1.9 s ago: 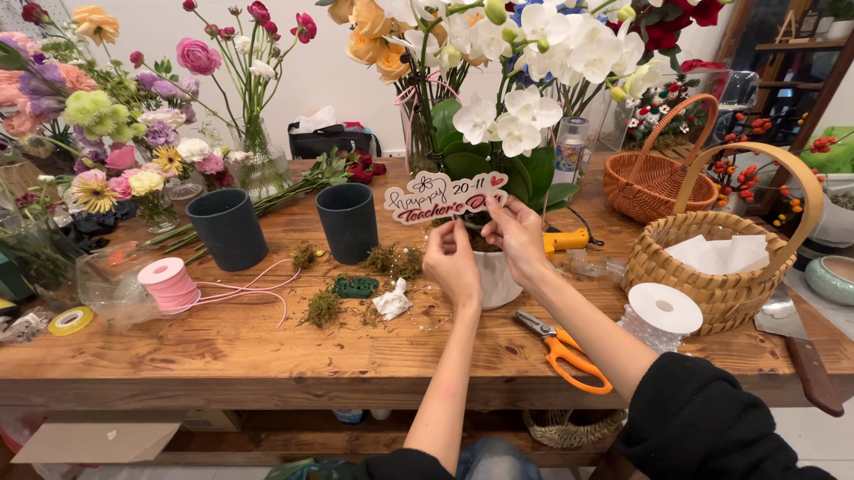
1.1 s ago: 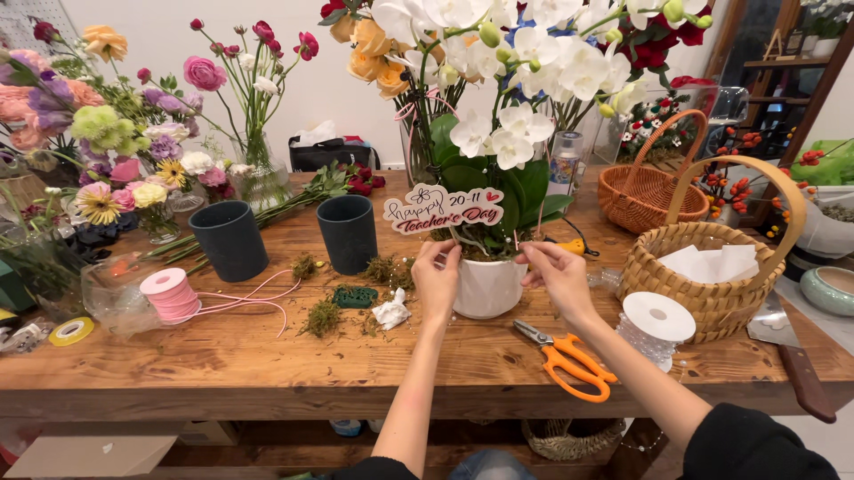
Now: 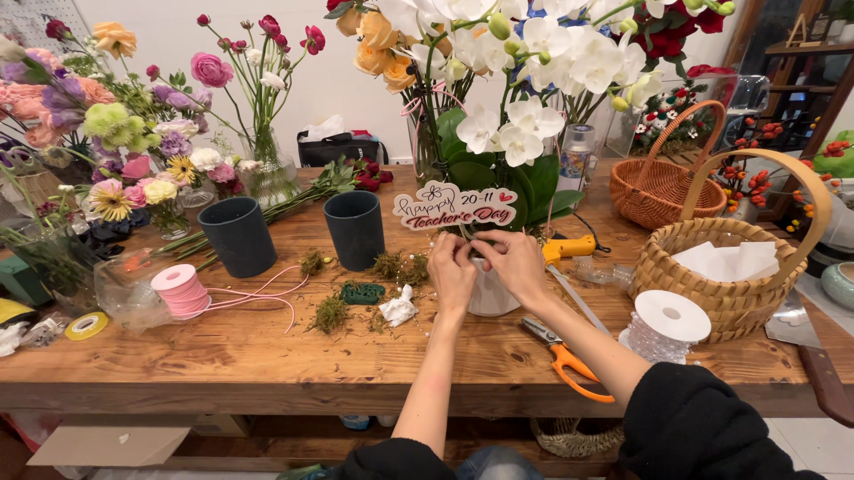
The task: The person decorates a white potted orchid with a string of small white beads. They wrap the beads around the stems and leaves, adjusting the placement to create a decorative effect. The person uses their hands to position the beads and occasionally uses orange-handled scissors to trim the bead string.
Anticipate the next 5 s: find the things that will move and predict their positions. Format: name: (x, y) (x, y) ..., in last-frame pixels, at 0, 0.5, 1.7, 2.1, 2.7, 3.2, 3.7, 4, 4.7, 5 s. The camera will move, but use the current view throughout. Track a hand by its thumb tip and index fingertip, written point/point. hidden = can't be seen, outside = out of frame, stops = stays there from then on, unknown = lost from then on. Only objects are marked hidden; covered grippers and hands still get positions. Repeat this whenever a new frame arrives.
orange-handled scissors: (568, 359) (568, 359) (579, 354) (577, 325) (528, 268) (564, 294) (588, 358) stops
grey-green orchid root piece: (467, 237) (467, 234) (471, 244) (470, 244) (471, 240) (460, 264) (372, 321) stops
left hand: (474, 232)/(472, 240) (474, 234)/(474, 232) (486, 238)/(477, 231) (483, 242)/(478, 233) (483, 244)/(477, 240) (472, 262)/(467, 254) (486, 224)/(467, 220) (473, 215)/(470, 214) (472, 232)/(459, 223) (478, 229)/(474, 230)
right hand: (472, 245)/(468, 238) (485, 246)/(481, 243) (588, 375)/(573, 338) (564, 346)/(557, 328) (500, 287)/(515, 266) (535, 313)/(541, 298) (563, 374)/(571, 349) stops

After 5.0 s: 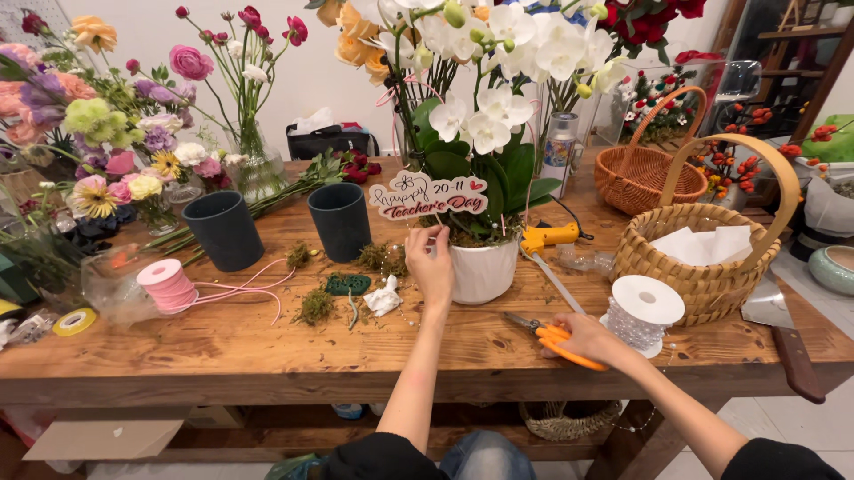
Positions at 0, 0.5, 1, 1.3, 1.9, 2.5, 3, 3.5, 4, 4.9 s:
left hand: (450, 220)/(447, 221) (456, 219)/(449, 230) (457, 235)/(450, 232) (450, 231)/(450, 226) (443, 244)/(442, 220) (463, 244)/(457, 241) (487, 237)/(479, 241) (447, 204)/(446, 200) (440, 192)/(437, 192) (438, 180)/(437, 205)
right hand: (535, 359)/(546, 337) (533, 359)/(544, 336) (529, 359)/(542, 337) (527, 357)/(540, 334) (519, 363)/(536, 334) stops

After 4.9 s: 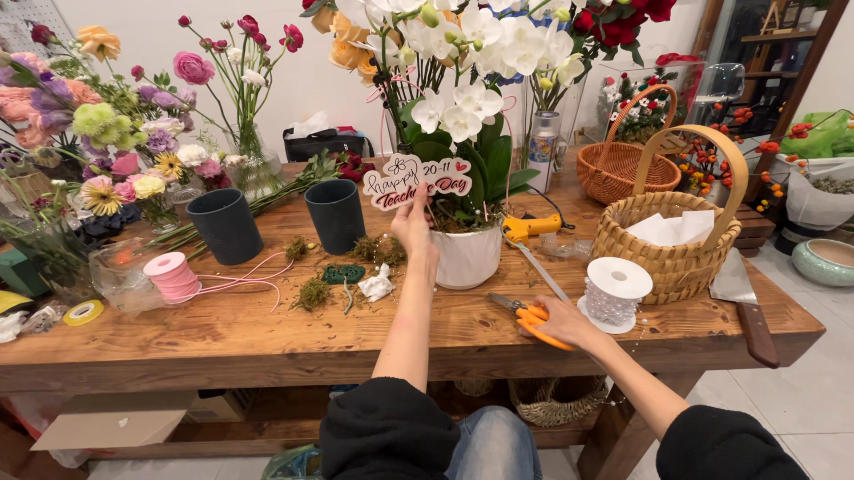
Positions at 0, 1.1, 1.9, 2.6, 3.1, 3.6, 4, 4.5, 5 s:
string of small white beads: hidden hidden hidden hidden (387, 293) (352, 308) (357, 277) (391, 248) (345, 266)
left hand: (425, 165)/(425, 189) (425, 163)/(416, 188) (424, 178)/(422, 192) (428, 186)/(416, 191) (380, 259)/(377, 258) (366, 264)/(366, 261) (367, 231)/(354, 224) (414, 220)/(394, 200) (355, 231)/(357, 227)
right hand: (506, 336)/(523, 309) (515, 332)/(524, 310) (515, 334)/(524, 311) (508, 337)/(524, 314) (514, 332)/(522, 300) (517, 324)/(520, 297) (515, 302)/(511, 280) (502, 246)/(498, 232) (518, 232)/(511, 223)

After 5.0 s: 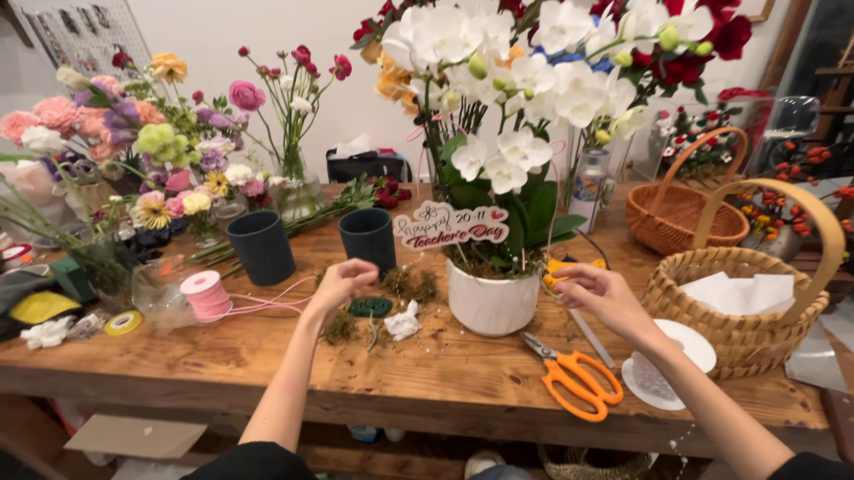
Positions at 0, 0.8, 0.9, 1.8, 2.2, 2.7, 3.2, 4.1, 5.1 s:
string of small white beads: (372, 307) (389, 274) (372, 267) (381, 251) (385, 270) (391, 272) (411, 273) (415, 349) (478, 412)
left hand: (385, 271)/(387, 266) (392, 245)/(400, 247) (369, 221)/(380, 223) (438, 202)/(430, 194) (442, 199)/(435, 200) (436, 206)/(422, 207) (455, 163)/(463, 185) (435, 266)/(444, 274) (490, 266)/(499, 267)
right hand: (559, 287)/(551, 275) (552, 313)/(541, 302) (546, 314)/(536, 302) (507, 283)/(504, 251) (495, 284)/(506, 248) (495, 280)/(507, 239) (505, 279)/(514, 235) (499, 278)/(495, 266) (498, 255)/(495, 247)

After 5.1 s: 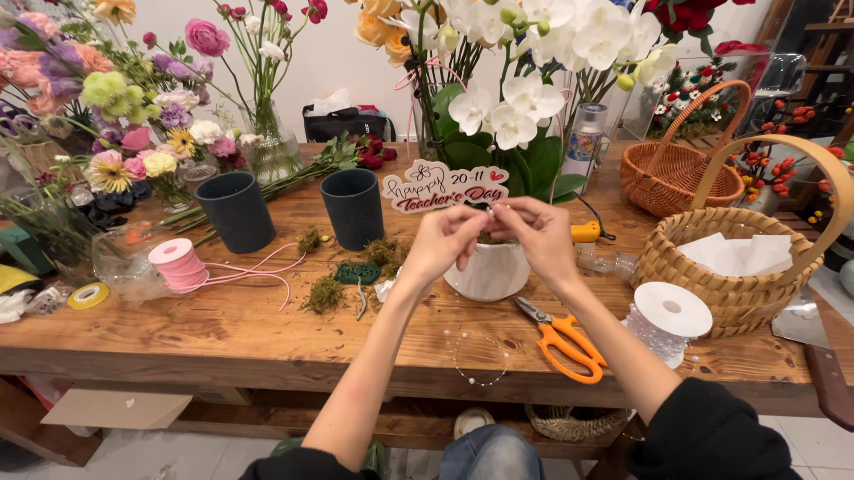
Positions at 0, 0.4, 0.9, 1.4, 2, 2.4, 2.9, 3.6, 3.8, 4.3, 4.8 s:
string of small white beads: (476, 367) (473, 367) (470, 373) (457, 371) (475, 354) (477, 350) (478, 349) (485, 351) (486, 347) (512, 351) (480, 349)
left hand: (489, 220)/(498, 222) (486, 233)/(491, 216) (472, 265)/(473, 257) (452, 228)/(457, 219) (460, 214)/(462, 206) (465, 216)/(468, 199) (469, 222)/(469, 215) (470, 234)/(470, 231) (471, 240)/(466, 235) (468, 232)/(467, 225) (462, 228)/(463, 210)
right hand: (497, 209)/(493, 201) (496, 225)/(490, 214) (482, 250)/(476, 250) (478, 231)/(474, 236) (464, 217)/(455, 212) (469, 215)/(459, 210) (472, 222)/(459, 213) (463, 275)/(465, 273) (484, 249)/(483, 260) (516, 273)/(513, 291) (468, 282)/(462, 292)

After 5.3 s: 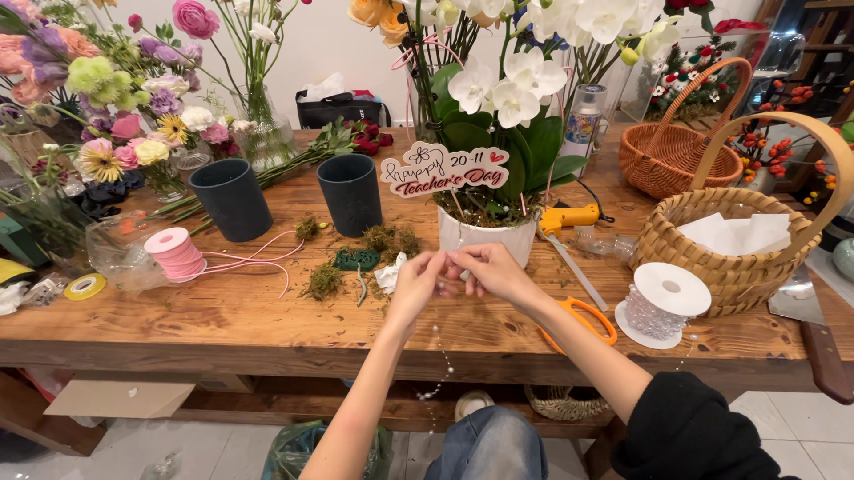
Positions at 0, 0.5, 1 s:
string of small white beads: (442, 347) (421, 349) (382, 347)
left hand: (449, 253)/(461, 262) (437, 246)/(438, 247) (419, 295)/(424, 298)
right hand: (452, 257)/(445, 268) (457, 249)/(456, 259) (482, 212)/(478, 196)

